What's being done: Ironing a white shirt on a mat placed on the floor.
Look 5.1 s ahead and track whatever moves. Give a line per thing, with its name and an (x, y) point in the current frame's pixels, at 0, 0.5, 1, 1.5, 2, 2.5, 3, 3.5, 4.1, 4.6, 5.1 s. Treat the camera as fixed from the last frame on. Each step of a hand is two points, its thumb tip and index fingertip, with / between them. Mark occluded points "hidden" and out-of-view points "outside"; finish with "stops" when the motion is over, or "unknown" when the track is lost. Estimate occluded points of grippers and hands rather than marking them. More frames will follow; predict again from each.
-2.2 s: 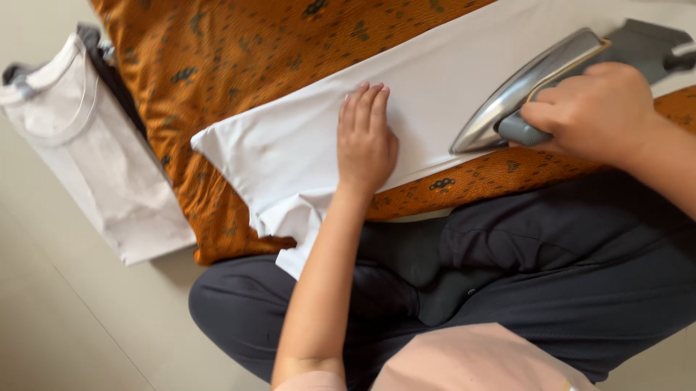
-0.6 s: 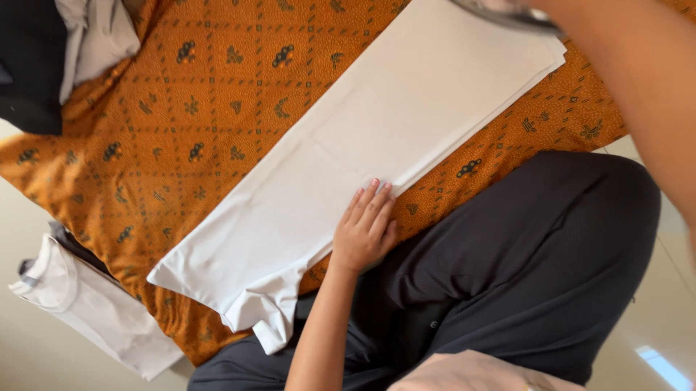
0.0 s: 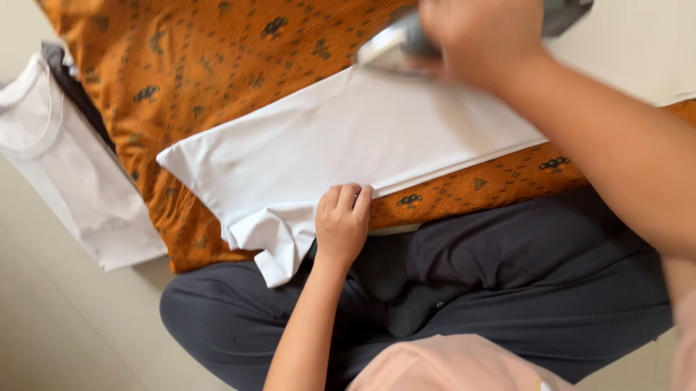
silver and grey iron: (462, 33) (414, 87) (407, 45) outside outside stops
white T-shirt: (424, 125) (424, 125) (424, 125) (385, 96) (392, 95) (392, 93) (385, 82) (398, 82) (386, 90) (389, 79) (411, 73)
left hand: (364, 201)/(366, 185) (344, 207)/(344, 201) (315, 156)/(295, 129) (249, 144)/(234, 123) (232, 152)/(271, 153) (255, 200)/(234, 175) (257, 201)/(244, 205) (263, 191)/(249, 173) (322, 139)/(291, 114) (336, 139)/(327, 141) (337, 97)/(324, 103)
right hand: (413, 65)/(443, 41) (376, 126)/(400, 122) unknown

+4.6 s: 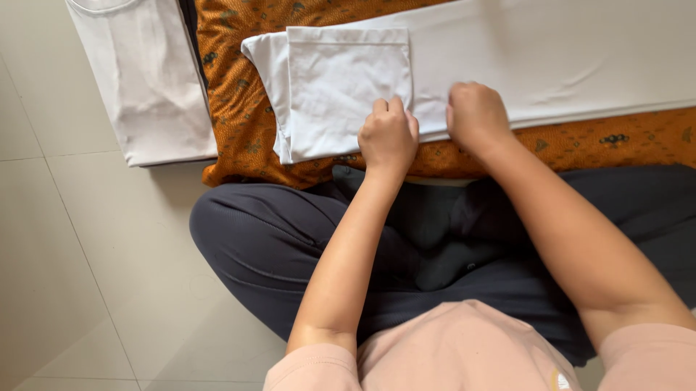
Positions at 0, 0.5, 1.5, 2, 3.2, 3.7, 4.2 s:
white T-shirt: (484, 65) (511, 63) (465, 77) (487, 71) (563, 73) (579, 71) (538, 84)
left hand: (408, 112)/(398, 112) (418, 73)/(402, 75) (351, 95)/(346, 74) (319, 134)/(291, 132) (504, 105)/(511, 81) (497, 109)/(492, 62) (412, 90)/(389, 96)
right hand: (447, 113)/(451, 114) (456, 89)/(455, 90) (349, 105)/(342, 76) (333, 115)/(346, 68) (639, 94)/(643, 37) (549, 75)/(540, 41) (601, 63)/(634, 15)

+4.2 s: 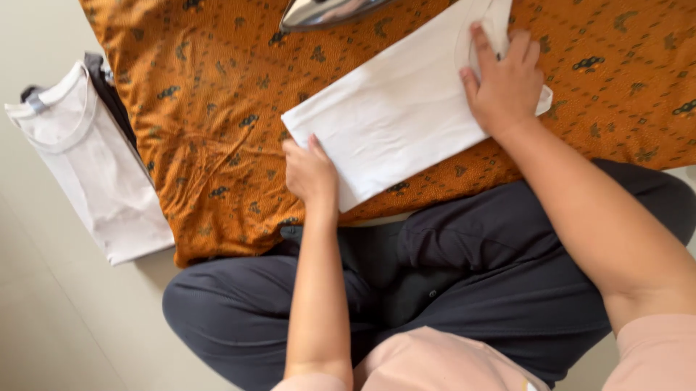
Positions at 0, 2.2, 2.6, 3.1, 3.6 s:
silver and grey iron: (332, 10) (234, 107) (236, 198) (201, 221) (192, 230)
white T-shirt: (408, 109) (291, 138) stops
left hand: (312, 136)/(296, 145) (279, 194)/(271, 189) (286, 193)/(271, 189) (257, 201)/(250, 204) (248, 198)/(250, 201)
right hand: (460, 75)/(472, 29) (337, 63)/(349, 45) (342, 170)/(355, 151) (304, 184)/(312, 172) (301, 189)/(312, 175)

